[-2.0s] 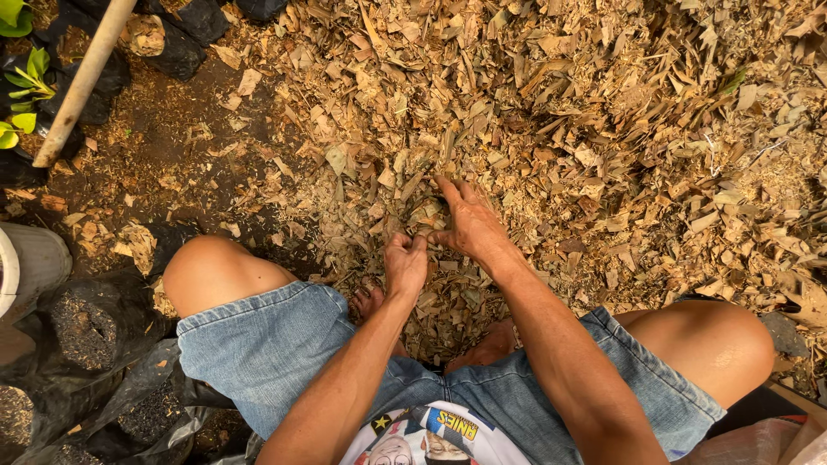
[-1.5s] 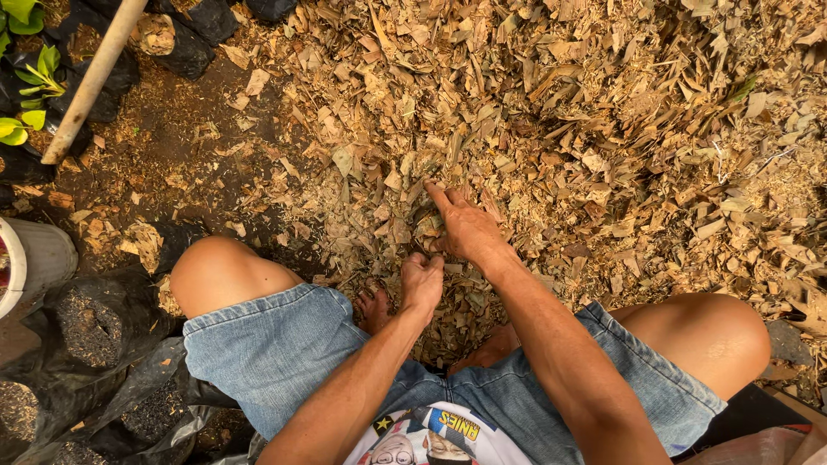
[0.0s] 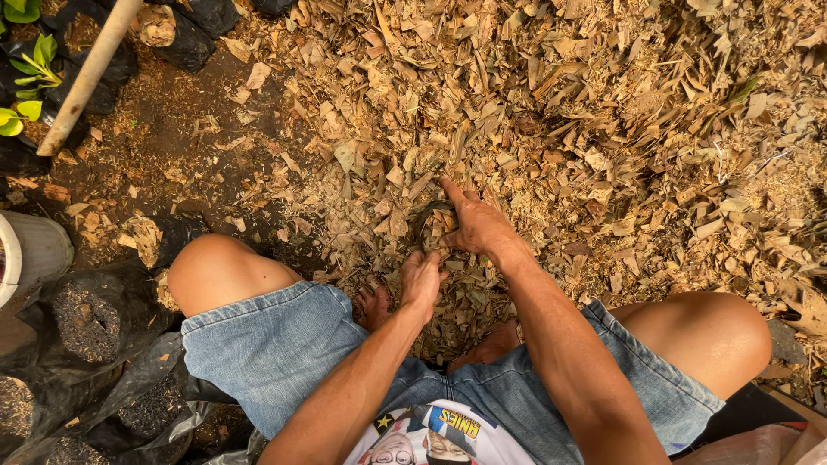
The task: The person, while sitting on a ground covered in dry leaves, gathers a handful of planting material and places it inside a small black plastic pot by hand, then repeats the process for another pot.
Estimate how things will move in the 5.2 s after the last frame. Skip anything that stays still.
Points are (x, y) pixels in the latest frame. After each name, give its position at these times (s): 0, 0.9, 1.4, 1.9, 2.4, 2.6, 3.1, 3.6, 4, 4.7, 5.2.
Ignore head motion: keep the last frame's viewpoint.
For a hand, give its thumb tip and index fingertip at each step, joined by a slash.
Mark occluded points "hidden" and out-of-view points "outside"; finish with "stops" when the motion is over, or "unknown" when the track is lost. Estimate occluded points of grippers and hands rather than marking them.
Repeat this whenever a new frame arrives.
small black plastic planting bag: (435, 227) (433, 231) (434, 233) (432, 231) (438, 224) (439, 224) (436, 222) (448, 216) (450, 214) (453, 223) (454, 220)
left hand: (436, 254)/(434, 252) (436, 254)/(436, 264) (441, 260)/(425, 255) (443, 264)/(439, 267) (429, 245)/(412, 236) (428, 232)/(410, 219) (427, 238)/(421, 229) (437, 220)/(431, 198) (435, 220)/(435, 209) (438, 225)/(435, 202) (444, 236)/(444, 219)
right hand: (444, 246)/(444, 179) (445, 251)/(439, 178) (453, 249)/(441, 179) (458, 241)/(443, 179) (442, 233)/(456, 183) (436, 234)/(449, 197) (439, 230)/(454, 183) (443, 223)/(455, 195) (444, 218)/(458, 201) (451, 238)/(457, 212) (459, 233)/(465, 204)

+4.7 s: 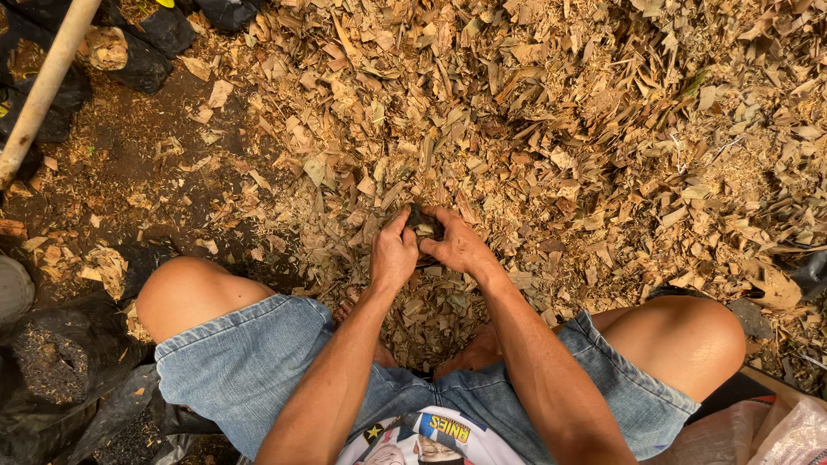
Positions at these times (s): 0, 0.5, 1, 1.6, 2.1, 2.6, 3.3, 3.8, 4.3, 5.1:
small black plastic planting bag: (424, 227) (425, 224) (422, 229) (438, 243) (434, 243) (434, 246) (431, 249) (431, 252) (432, 253) (427, 248)
handful of dry leaf mulch: hidden hidden hidden (498, 221) (505, 225) (437, 244) hidden hidden hidden hidden
handful of dry leaf mulch: hidden hidden hidden hidden hidden hidden hidden (505, 234) (515, 234) (445, 249)
left hand: (409, 231)/(405, 207) (417, 241)/(416, 224) (411, 238)/(409, 223) (413, 252)/(411, 236) (416, 248)/(411, 234) (414, 244)/(415, 233) (429, 251)/(404, 229) (433, 252)/(398, 233) (435, 251)/(402, 231) (423, 255)/(414, 231)
right hand: (423, 243)/(427, 216) (431, 237)/(435, 207) (424, 236)/(432, 204) (485, 234)/(498, 221) (509, 209)/(511, 210) (443, 243)/(443, 231) (515, 221)/(509, 211) (492, 247)/(507, 244) (517, 223)/(522, 210) (453, 260)/(456, 238)

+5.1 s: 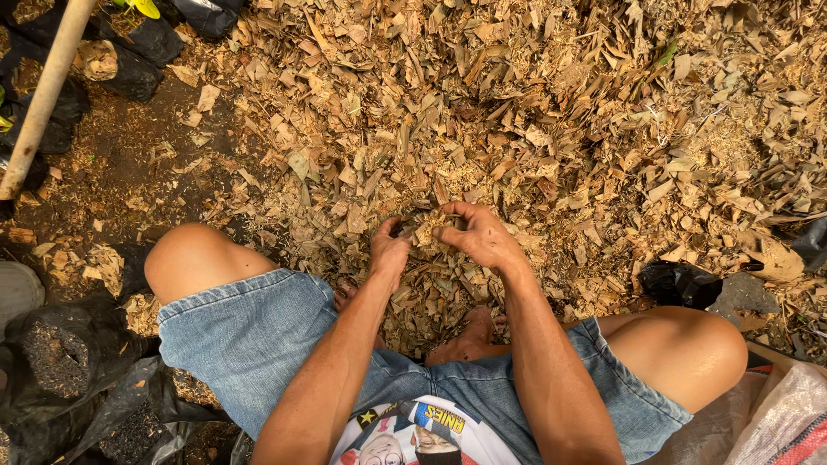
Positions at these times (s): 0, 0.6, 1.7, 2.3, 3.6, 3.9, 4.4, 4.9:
left hand: (413, 239)/(404, 218) (406, 235)/(400, 213) (414, 245)/(406, 235) (411, 248)/(406, 240) (410, 237)/(398, 222) (420, 238)/(394, 221) (421, 242)/(401, 222) (418, 238)/(408, 222)
right hand: (436, 236)/(441, 216) (436, 246)/(428, 229) (446, 241)/(443, 236) (424, 226)/(424, 223) (479, 197)/(475, 191) (534, 248)/(558, 248) (554, 229)/(560, 221) (530, 232)/(550, 221)

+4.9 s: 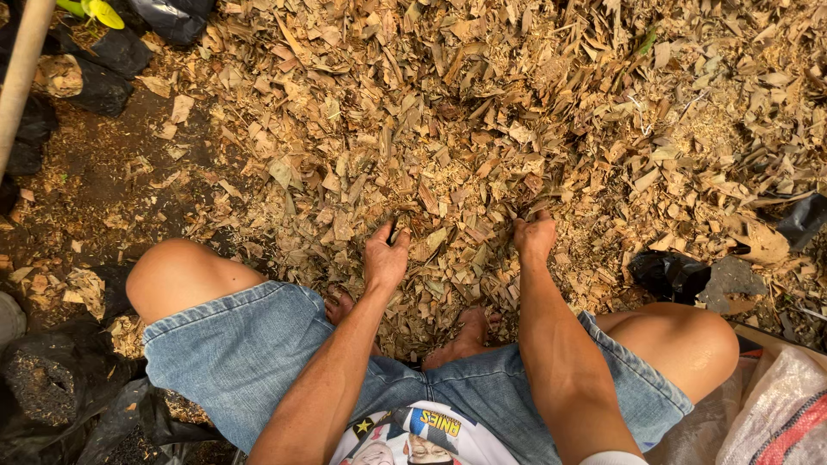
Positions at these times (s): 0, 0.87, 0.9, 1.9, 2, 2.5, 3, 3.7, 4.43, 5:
small black plastic planting bag: (417, 234) (442, 194) (441, 194) (437, 197) (435, 195) (435, 192) (438, 193) stops
handful of dry leaf mulch: (530, 208) (508, 169) (500, 169) (454, 190) (439, 191) (435, 186) hidden hidden hidden hidden
handful of dry leaf mulch: hidden hidden hidden hidden hidden hidden hidden (524, 206) (523, 194) (449, 187)
left hand: (404, 238)/(392, 223) (420, 193)/(408, 176) (422, 193)/(409, 176) (420, 190)/(408, 188) (421, 192)/(410, 195) (421, 194)/(415, 203) (435, 203)/(406, 188) (434, 202)/(402, 183) (432, 219)/(442, 211) (432, 220)/(441, 217)
right hand: (516, 225)/(534, 213) (487, 190)/(495, 178) (479, 190)/(487, 176) (468, 193)/(464, 187) (446, 206)/(439, 198) (436, 228)/(426, 204) (503, 227)/(518, 223) (510, 216)/(512, 208) (508, 198)/(513, 192) (462, 201)/(458, 185)

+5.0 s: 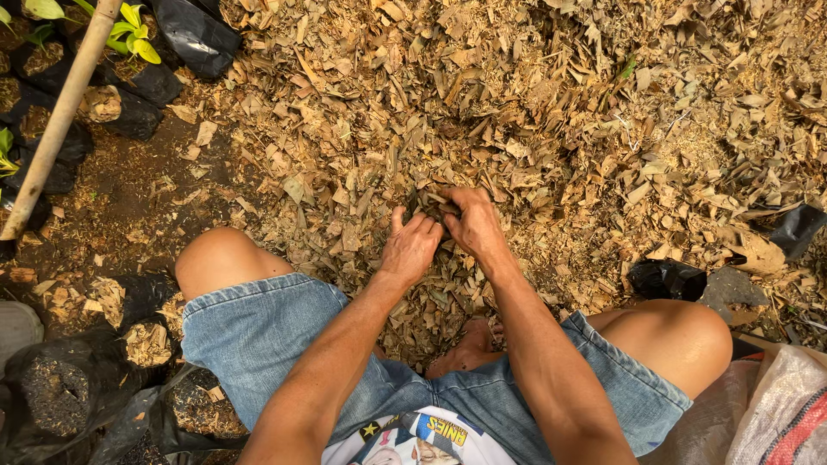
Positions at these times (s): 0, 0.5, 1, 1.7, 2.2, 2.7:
left hand: (423, 234)/(432, 231) (420, 239)/(426, 235) (418, 235)/(426, 229) (417, 234)/(423, 233) (424, 229)/(426, 213) (420, 210)/(405, 191)
right hand: (450, 213)/(446, 198) (436, 226)/(429, 215) (445, 220)/(436, 206) (437, 245)/(430, 227) (437, 236)/(431, 225) (431, 213)/(426, 200)

